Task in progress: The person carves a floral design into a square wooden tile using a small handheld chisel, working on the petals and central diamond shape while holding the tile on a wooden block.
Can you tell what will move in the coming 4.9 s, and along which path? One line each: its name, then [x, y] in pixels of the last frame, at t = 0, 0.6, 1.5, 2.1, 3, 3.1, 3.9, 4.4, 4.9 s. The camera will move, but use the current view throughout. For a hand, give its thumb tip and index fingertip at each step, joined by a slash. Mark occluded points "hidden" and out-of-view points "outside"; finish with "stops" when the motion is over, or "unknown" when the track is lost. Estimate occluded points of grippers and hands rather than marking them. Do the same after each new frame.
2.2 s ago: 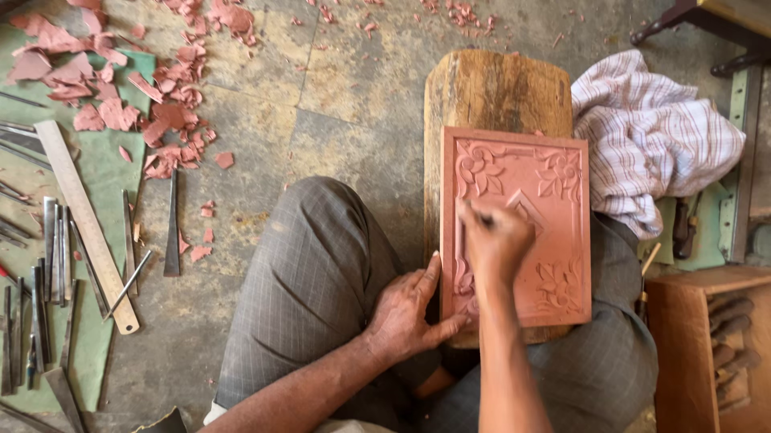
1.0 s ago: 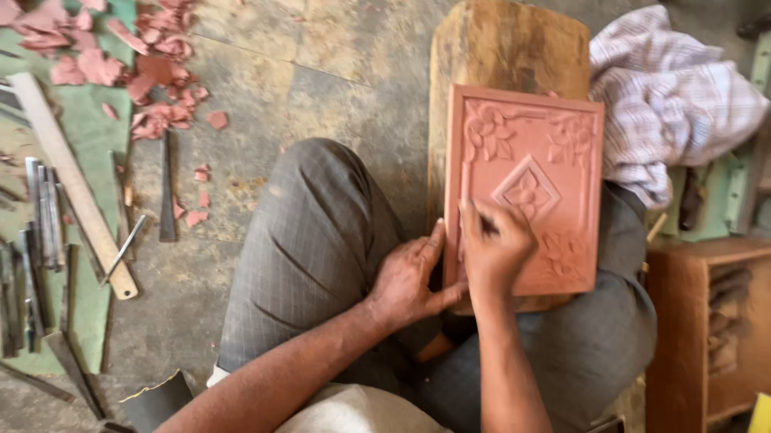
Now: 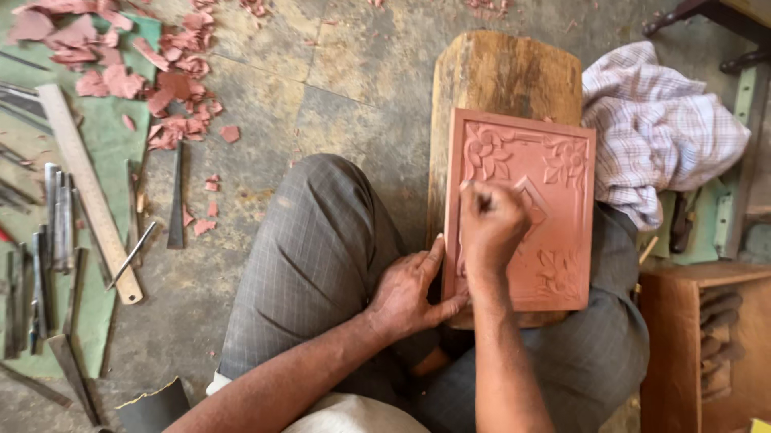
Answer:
small folded sandpaper piece: [469, 188] [467, 233] [469, 217] [471, 202] [469, 220] [467, 226] [504, 230] [465, 236] [464, 221]
right hand: [467, 202]/[474, 205] [465, 212]/[472, 214] [467, 211]/[473, 211] [471, 205]/[477, 203] [467, 203]/[472, 204] [465, 207]/[472, 210] [498, 225]/[501, 225] [470, 237]/[475, 228] [463, 231]/[468, 223]

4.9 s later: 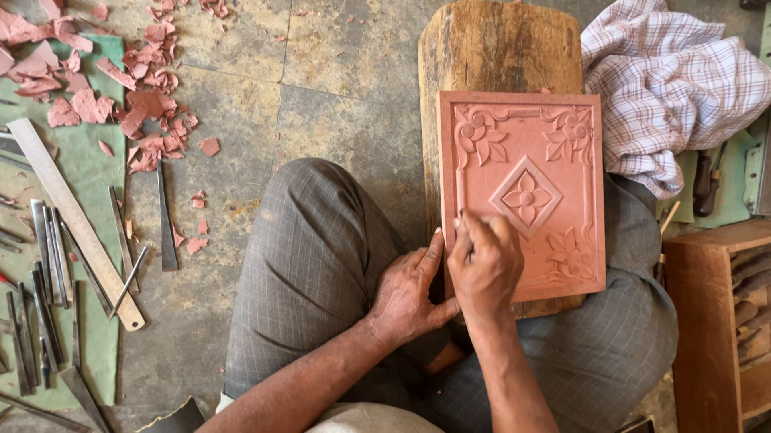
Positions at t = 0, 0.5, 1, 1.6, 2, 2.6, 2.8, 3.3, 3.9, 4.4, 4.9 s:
small folded sandpaper piece: [460, 218] [463, 229] [459, 193] [460, 222] [460, 231] [459, 192] [460, 226] [455, 187] [466, 226] [463, 219] [460, 209]
right hand: [461, 228]/[465, 219] [467, 221]/[462, 206] [472, 212]/[465, 196] [471, 217]/[462, 198] [469, 224]/[460, 202] [471, 213]/[460, 197] [470, 220]/[463, 201] [470, 209]/[461, 188] [467, 213]/[465, 202] [468, 214]/[468, 207] [471, 227]/[467, 218]

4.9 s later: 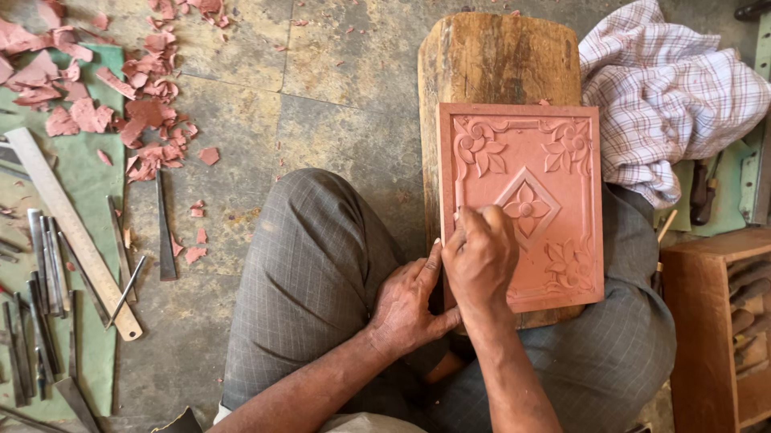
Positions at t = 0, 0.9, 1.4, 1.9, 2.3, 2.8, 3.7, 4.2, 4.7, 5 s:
small folded sandpaper piece: [458, 214] [465, 245] [460, 223] [458, 223] [462, 226] [456, 188] [460, 218] [458, 228] [453, 196] [460, 208]
right hand: [468, 232]/[464, 223] [472, 253]/[475, 244] [464, 229]/[463, 211] [468, 221]/[459, 198] [469, 215]/[466, 199] [469, 217]/[466, 200] [465, 227]/[460, 192] [468, 225]/[460, 203] [470, 221]/[461, 199] [472, 220]/[467, 200]

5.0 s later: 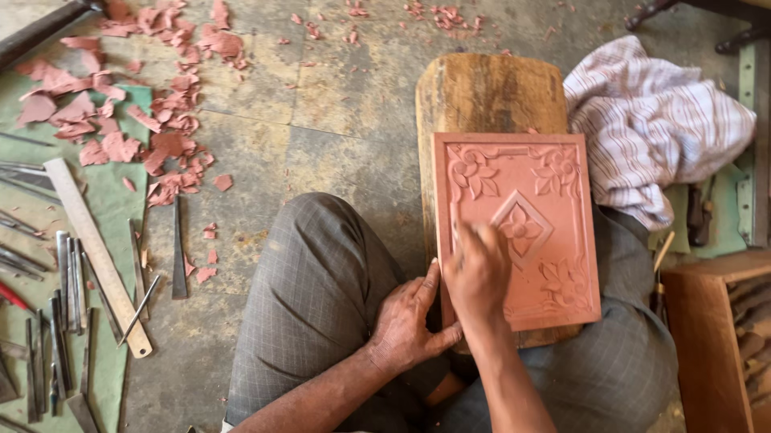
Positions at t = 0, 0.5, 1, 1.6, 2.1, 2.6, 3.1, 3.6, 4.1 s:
small folded sandpaper piece: [457, 229] [458, 214] [456, 252] [454, 211] [453, 219] [459, 242] [455, 245] [448, 219] [459, 233]
right hand: [469, 240]/[463, 221] [471, 235]/[462, 213] [466, 246]/[459, 226] [468, 242]/[460, 215] [465, 235]/[456, 205] [468, 245]/[460, 219] [469, 252]/[460, 231] [464, 244]/[455, 218] [470, 247]/[461, 213]

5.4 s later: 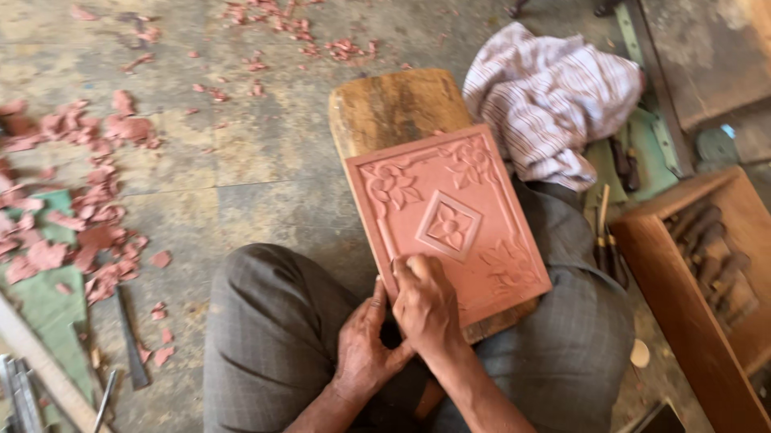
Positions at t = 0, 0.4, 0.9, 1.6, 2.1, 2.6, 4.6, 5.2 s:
carved reddish square tile: [448, 226] [445, 227] [453, 226] [456, 228] [457, 229] [459, 229] [454, 228] [442, 212]
thick wooden block: [400, 125] [400, 125] [400, 125] [400, 125] [400, 125] [400, 125] [407, 136] [336, 170]
small folded sandpaper piece: [394, 266] [396, 262] [419, 288] [390, 250] [386, 235] [397, 269] [514, 324] [540, 213]
left hand: [422, 340]/[379, 279] [421, 338]/[378, 278] [425, 340]/[380, 280] [425, 342]/[379, 280] [425, 340]/[381, 280] [427, 343]/[380, 282] [371, 114]/[358, 103] [306, 188]/[277, 185]
right hand: [401, 266]/[391, 247] [400, 265]/[391, 243] [432, 304]/[421, 293] [396, 255]/[388, 244] [401, 251]/[390, 236] [398, 253]/[390, 240] [522, 323]/[518, 319] [552, 216]/[550, 210]

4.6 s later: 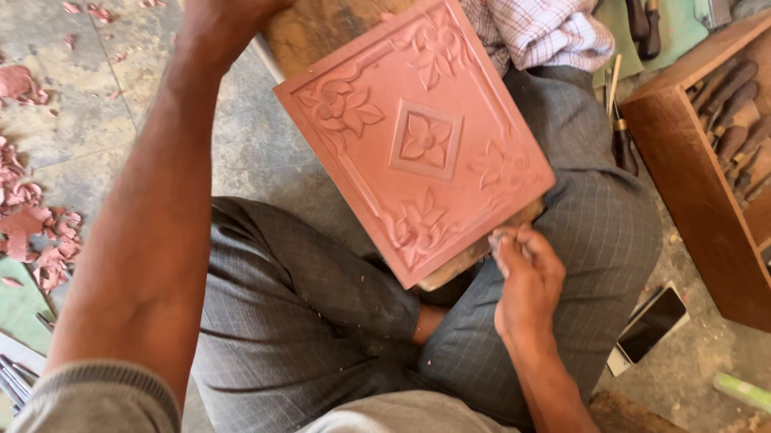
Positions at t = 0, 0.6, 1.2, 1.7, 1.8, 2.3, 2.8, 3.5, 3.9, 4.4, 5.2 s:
carved reddish square tile: [422, 140] [403, 122] [398, 118] stops
thick wooden block: [337, 30] [254, 94] [250, 98] stops
small folded sandpaper piece: [494, 242] [516, 105] [495, 139] [497, 129] [497, 128] [495, 136] [493, 124] [497, 133] [492, 135] [493, 113] [498, 118]
left hand: [279, 6]/outside [219, 128]/[182, 130] [460, 274]/[460, 262] [452, 255]/[459, 231] [451, 254]/[459, 228] stops
right hand: [503, 239]/[498, 235] [531, 106]/[529, 99] [501, 134]/[503, 130] [498, 131]/[505, 131] [497, 131]/[504, 131] [498, 136]/[502, 130] [492, 130]/[499, 129] [494, 125]/[500, 121] [492, 127]/[496, 124] [495, 121]/[499, 117] [495, 123]/[504, 114]

